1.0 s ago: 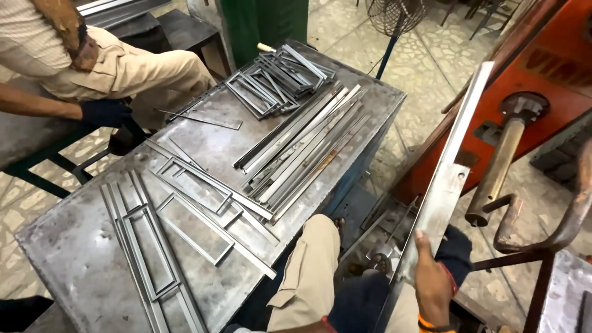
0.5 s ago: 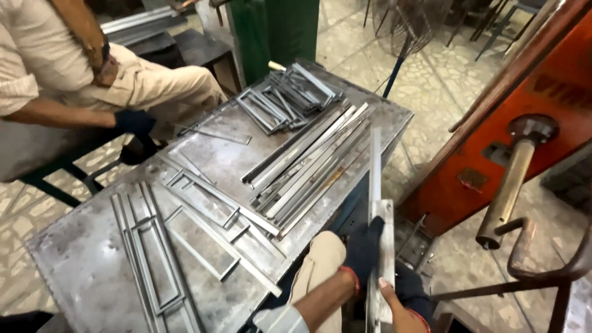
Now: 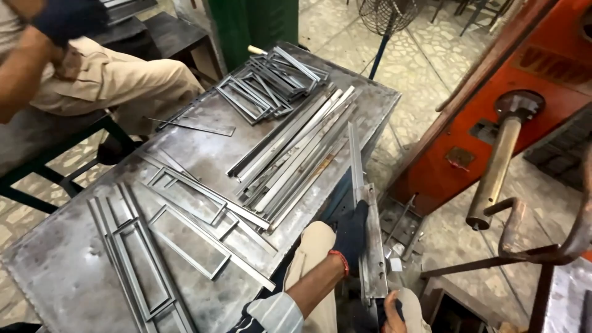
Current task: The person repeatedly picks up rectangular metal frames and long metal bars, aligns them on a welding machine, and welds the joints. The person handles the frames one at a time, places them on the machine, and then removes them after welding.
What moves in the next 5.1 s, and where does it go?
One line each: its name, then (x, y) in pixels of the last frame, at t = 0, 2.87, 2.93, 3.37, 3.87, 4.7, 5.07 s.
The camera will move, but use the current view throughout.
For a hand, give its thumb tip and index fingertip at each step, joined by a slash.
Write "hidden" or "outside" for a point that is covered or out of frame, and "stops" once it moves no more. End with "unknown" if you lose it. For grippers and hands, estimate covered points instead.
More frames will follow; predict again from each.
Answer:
flat metal guide plate with rod: (374, 242) hidden hidden hidden (384, 255) (396, 247) (399, 238)
long silver metal bar: (362, 222) hidden hidden hidden (376, 248) (386, 253) (389, 242)
rectangular metal frame with side bar: (190, 195) (190, 195) (190, 195) (187, 190) (203, 122) (281, 126) (326, 143)
left hand: (363, 203)/(370, 214) (200, 191)/(209, 179) (193, 190)/(205, 179) (201, 187)/(205, 187) (195, 117)/(188, 110) (279, 160)/(274, 158) (310, 157)/(308, 142)

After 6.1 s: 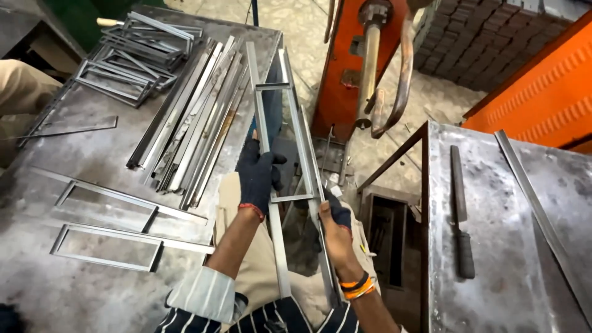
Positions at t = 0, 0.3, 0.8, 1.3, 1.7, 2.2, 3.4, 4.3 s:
flat metal guide plate with rod: (312, 159) (326, 153) (388, 184) (388, 174) (375, 193) (392, 157) hidden hidden
long silver metal bar: (309, 166) (322, 167) (377, 197) (380, 177) (370, 192) (388, 156) (391, 116) (363, 209)
rectangular metal frame with side bar: (282, 142) (297, 150) (356, 170) (363, 148) (356, 159) (372, 121) (372, 86) (346, 183)
left hand: (270, 153)/(260, 127) (284, 164)/(273, 133) (336, 183)/(337, 150) (347, 166)/(342, 126) (343, 177)/(345, 154) (352, 142)/(358, 141) (362, 100)/(358, 92) (325, 194)/(332, 185)
right hand: (324, 203)/(313, 208) (339, 201)/(320, 214) (384, 241)/(358, 246) (383, 219)/(360, 226) (369, 242)/(350, 238) (389, 195)/(367, 200) (393, 135)/(383, 146) (349, 254)/(345, 230)

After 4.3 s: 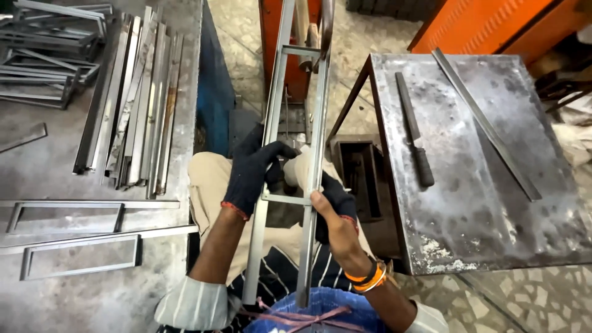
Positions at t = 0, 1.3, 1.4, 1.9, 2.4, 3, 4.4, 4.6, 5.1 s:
flat metal guide plate with rod: hidden (241, 209) (245, 206) (234, 177) (238, 186) (228, 196) (243, 169) (240, 169) (264, 164)
long silver metal bar: (317, 148) (137, 165) (137, 166) (159, 171) (157, 191) (174, 195) (47, 314) (5, 309) (5, 309)
rectangular metal frame with side bar: (293, 125) (145, 165) (146, 165) (181, 173) (178, 186) (177, 192) outside stops
left hand: (279, 143)/(284, 133) (157, 184)/(159, 184) (158, 186)/(160, 185) (194, 193)/(201, 189) (162, 84)/(122, 64) (164, 115)/(149, 115) outside (79, 219)/(61, 219) (154, 180)/(150, 167)
right hand: (313, 192)/(307, 172) (196, 181)/(213, 182) (198, 182)/(215, 183) (187, 124)/(207, 122) (195, 132)/(198, 133) (183, 145)/(183, 146) (244, 187)/(239, 174) (242, 188)/(239, 173) (263, 183)/(262, 171)

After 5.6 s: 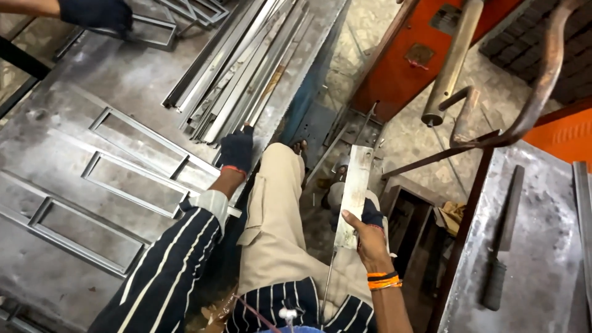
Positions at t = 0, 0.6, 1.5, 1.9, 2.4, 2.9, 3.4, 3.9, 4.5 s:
left hand: (244, 138)/(245, 126) (258, 147)/(250, 110) (258, 136)/(257, 126) (249, 131)/(247, 132) (258, 138)/(251, 124) (259, 133)/(254, 131) (252, 135)/(249, 133) stops
right hand: (344, 214)/(346, 199) (346, 216)/(346, 205) (350, 216)/(347, 211) (350, 214)/(348, 212) (345, 213)/(344, 207) (346, 214)/(343, 210) (346, 213)/(343, 211) (347, 213)/(344, 209) (345, 213)/(348, 201)

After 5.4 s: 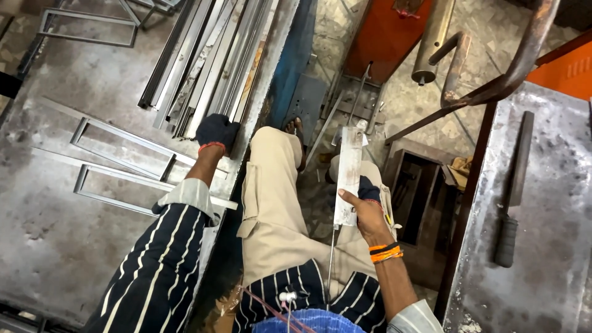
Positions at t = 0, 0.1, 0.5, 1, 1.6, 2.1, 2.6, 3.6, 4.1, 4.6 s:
flat metal guide plate with rod: (349, 176) (349, 176) (348, 176) (351, 175) (351, 177) (358, 174) (365, 148) (388, 84) (314, 121) (278, 152)
long rust-stained metal bar: (250, 79) (250, 78) (250, 78) (258, 70) (256, 68) (287, 45) (301, 65) (359, 100) (309, 130) (275, 152)
left hand: (239, 124)/(230, 127) (238, 124)/(229, 126) (235, 125)/(225, 123) (236, 127)/(229, 125) (238, 124)/(230, 121) (293, 96)/(304, 89) (308, 93)/(319, 84) (343, 178)/(346, 170) (291, 84)/(307, 85) (244, 106)/(276, 115)
right hand: (340, 193)/(342, 180) (340, 193)/(342, 180) (341, 193)/(342, 182) (342, 193)/(345, 179) (344, 192)/(345, 181) (348, 191)/(350, 175) (358, 178)/(358, 168) (372, 121)/(373, 112) (315, 152)/(315, 142) (304, 189)/(295, 197)

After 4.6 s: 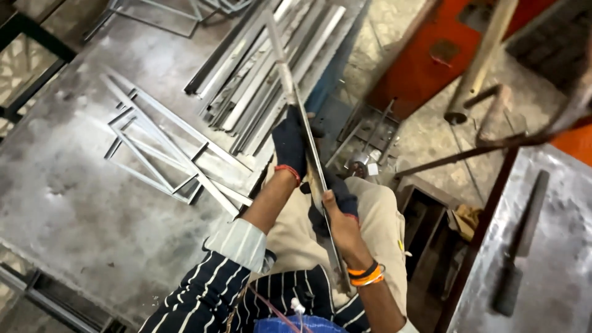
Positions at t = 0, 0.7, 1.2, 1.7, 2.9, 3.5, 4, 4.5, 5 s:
flat metal guide plate with rod: (310, 153) (318, 141) (300, 147) (316, 146) (388, 143) (481, 212) (504, 205) (491, 206) (517, 162)
long rust-stained metal bar: (306, 153) (311, 137) (296, 152) (311, 155) (380, 151) (471, 213) (493, 205) (484, 202) (505, 161)
rectangular metal frame with side bar: (155, 151) (155, 151) (143, 149) (143, 141) (369, 132) (487, 190) (522, 178) (519, 170) (547, 124)
left hand: (288, 106)/(313, 120) (292, 151)/(273, 128) (176, 142)/(180, 137) (141, 122)/(147, 122) (346, 108)/(345, 85) (431, 176)/(434, 129) (462, 166)/(466, 118) (463, 166)/(474, 130) (492, 121)/(500, 113)
right hand: (328, 190)/(316, 197) (327, 172)/(322, 158) (314, 181)/(310, 173) (329, 187)/(323, 181) (386, 195)/(379, 174) (455, 268)/(450, 237) (476, 251)/(450, 231) (464, 253)/(445, 230) (503, 193)/(463, 197)

